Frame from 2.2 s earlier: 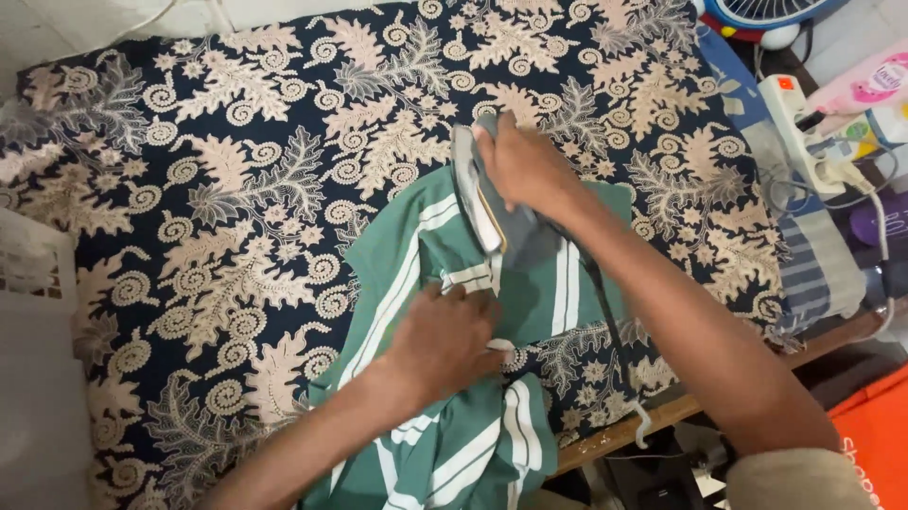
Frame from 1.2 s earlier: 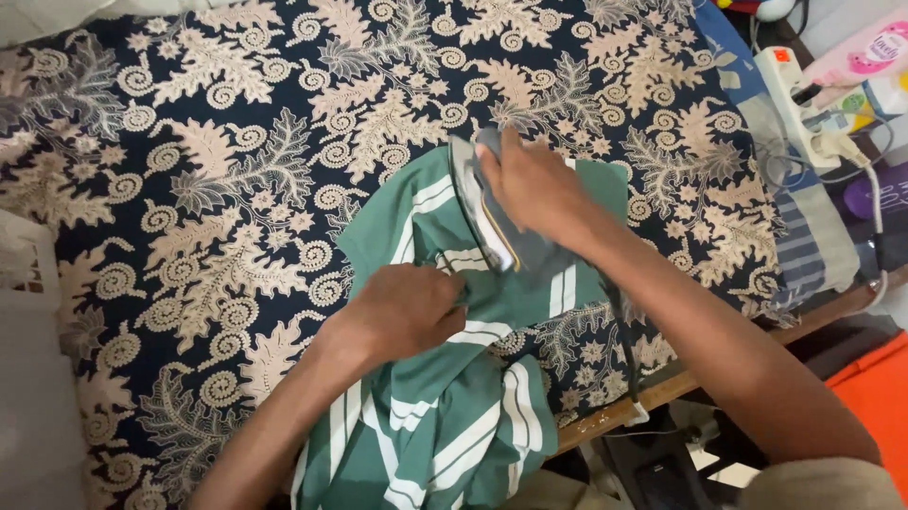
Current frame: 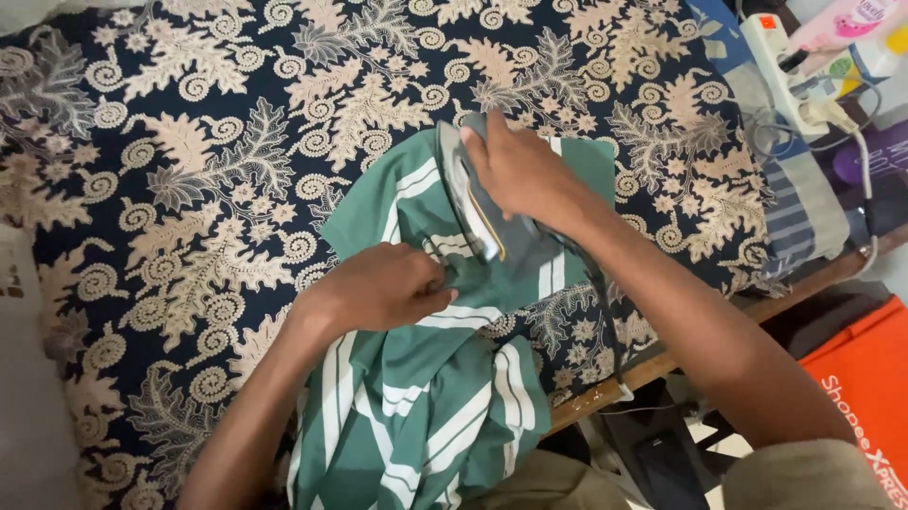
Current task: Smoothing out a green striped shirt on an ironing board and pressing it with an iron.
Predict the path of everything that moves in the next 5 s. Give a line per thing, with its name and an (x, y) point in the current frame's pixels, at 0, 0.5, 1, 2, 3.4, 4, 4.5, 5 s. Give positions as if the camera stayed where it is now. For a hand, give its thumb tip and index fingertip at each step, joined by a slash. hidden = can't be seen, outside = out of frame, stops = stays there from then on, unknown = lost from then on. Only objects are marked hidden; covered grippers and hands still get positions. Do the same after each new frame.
gray clothes iron: (497, 195) (531, 274) (493, 196) (549, 246) (509, 177) (532, 260) (503, 164) (532, 260)
left hand: (450, 293)/(412, 310) (435, 265)/(419, 285) (406, 191)/(400, 165) (398, 175)/(402, 158) (402, 200)/(378, 179) (376, 193)/(388, 174) (387, 204)/(402, 181) (394, 192)/(397, 166)
right hand: (466, 140)/(491, 134) (508, 231)/(521, 215) (468, 148)/(491, 139) (528, 201)/(552, 201) (491, 120)/(516, 117) (521, 210)/(543, 207) (475, 110)/(498, 119) (517, 212)/(536, 210)

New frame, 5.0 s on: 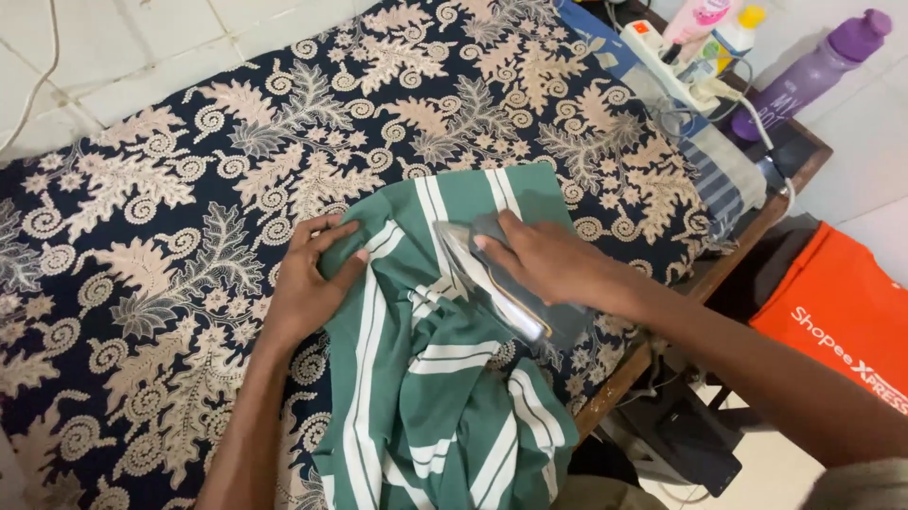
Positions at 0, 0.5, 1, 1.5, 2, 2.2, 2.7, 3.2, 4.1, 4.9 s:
gray clothes iron: (511, 278) (440, 193) (490, 261) (439, 202) (501, 264) (449, 201) (496, 263) (482, 247) (537, 307) (461, 211)
left hand: (365, 252)/(360, 227) (364, 249)/(354, 222) (360, 245)/(352, 218) (366, 249)/(354, 221) (358, 243)/(353, 219) (360, 248)/(356, 221) (361, 249)/(353, 220) (358, 246)/(351, 221) (361, 252)/(345, 215) (364, 253)/(353, 223)
right hand: (485, 239)/(500, 232) (404, 159)/(426, 160) (460, 221)/(476, 219) (404, 167)/(423, 157) (470, 224)/(485, 214) (412, 159)/(432, 162) (467, 228)/(480, 213) (450, 205)/(466, 196) (514, 271)/(527, 256) (420, 167)/(437, 157)

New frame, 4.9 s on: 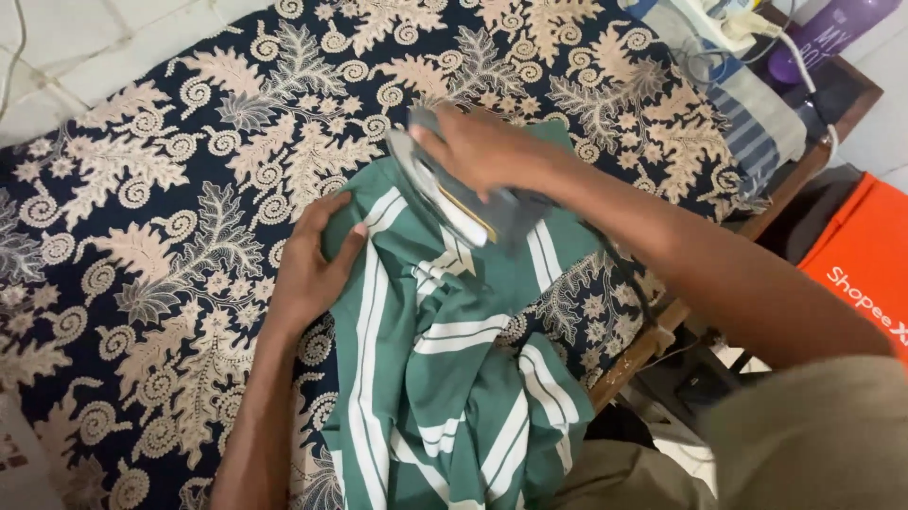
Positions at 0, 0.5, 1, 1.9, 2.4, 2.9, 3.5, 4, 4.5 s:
gray clothes iron: (463, 178) (518, 239) (440, 141) (422, 153) (509, 253) (438, 183) (508, 254) (466, 211) (459, 203)
right hand: (415, 132)/(435, 120) (487, 195)/(510, 191) (392, 93)/(418, 96) (371, 111)/(399, 106) (475, 220)/(491, 209) (394, 137)/(426, 138) (473, 220)/(490, 204) (426, 166)/(452, 161) (413, 156)/(435, 165)

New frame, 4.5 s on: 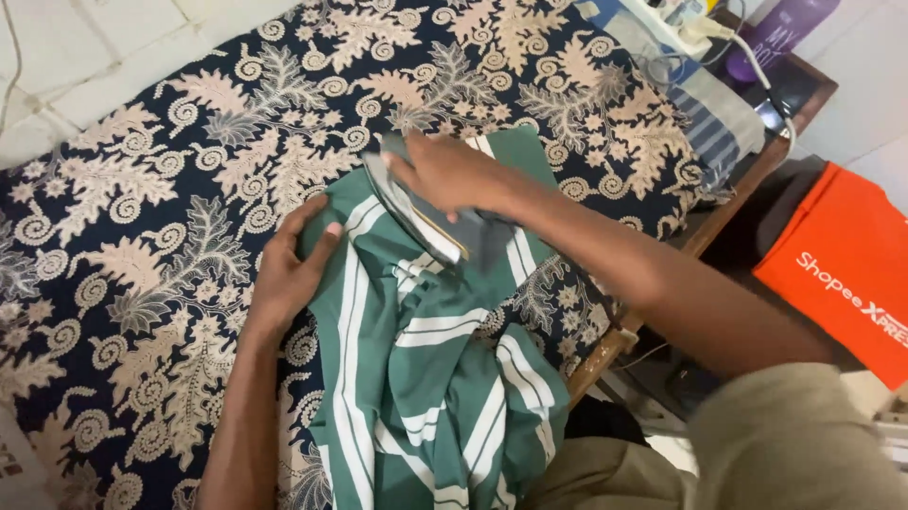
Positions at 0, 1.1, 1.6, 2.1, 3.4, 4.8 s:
gray clothes iron: (433, 204) (428, 199) (490, 258) (391, 151) (407, 171) (503, 274)
right hand: (386, 162)/(410, 170) (383, 159)/(404, 153) (447, 223)/(466, 210) (344, 104)/(363, 111) (356, 128)/(385, 126) (464, 238)/(481, 228)

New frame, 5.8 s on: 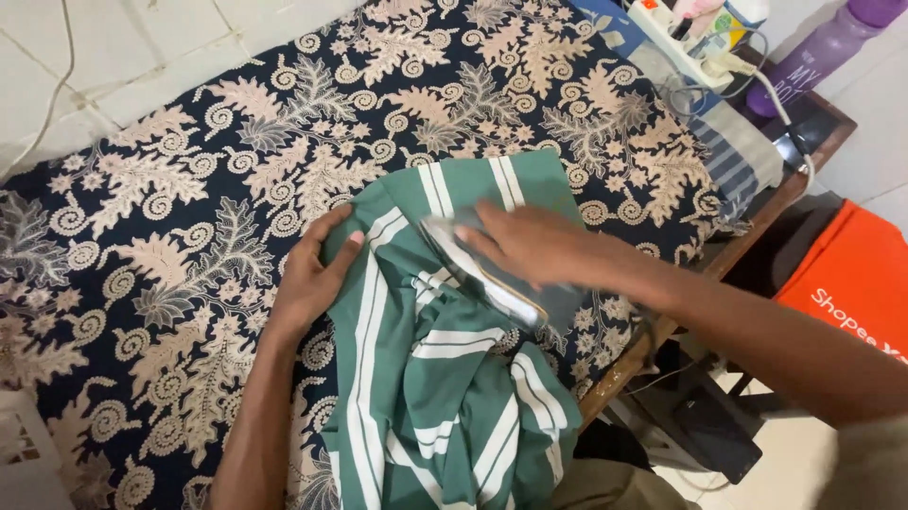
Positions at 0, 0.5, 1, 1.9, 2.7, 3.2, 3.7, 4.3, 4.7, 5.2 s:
gray clothes iron: (504, 269) (443, 205) (448, 200) (415, 159) (538, 282) (442, 157) (562, 283) (475, 141) (573, 263) (514, 180)
right hand: (468, 232)/(484, 234) (404, 170)/(428, 158) (412, 167)/(429, 167) (369, 116)/(398, 126) (512, 247)/(528, 237) (397, 111)/(429, 121) (543, 250)/(556, 238) (442, 94)/(455, 117) (545, 222)/(564, 214) (485, 135)/(508, 135)

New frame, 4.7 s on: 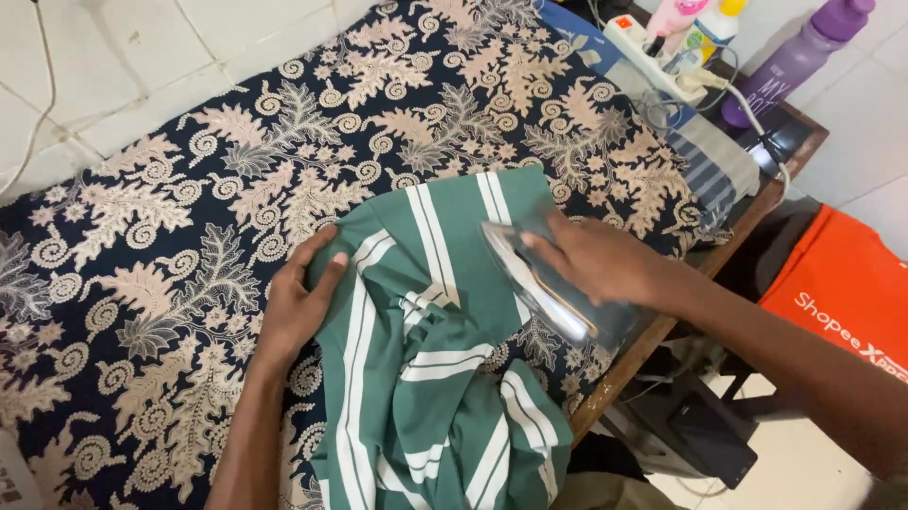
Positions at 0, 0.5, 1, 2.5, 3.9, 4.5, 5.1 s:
gray clothes iron: (559, 279) (499, 198) (503, 209) (583, 267) (550, 182) (571, 265) (506, 171)
right hand: (530, 240)/(549, 231) (469, 156)/(492, 154) (473, 163)/(495, 162) (575, 220)/(590, 211) (521, 130)/(545, 140) (554, 214)/(570, 210) (471, 123)/(500, 133)

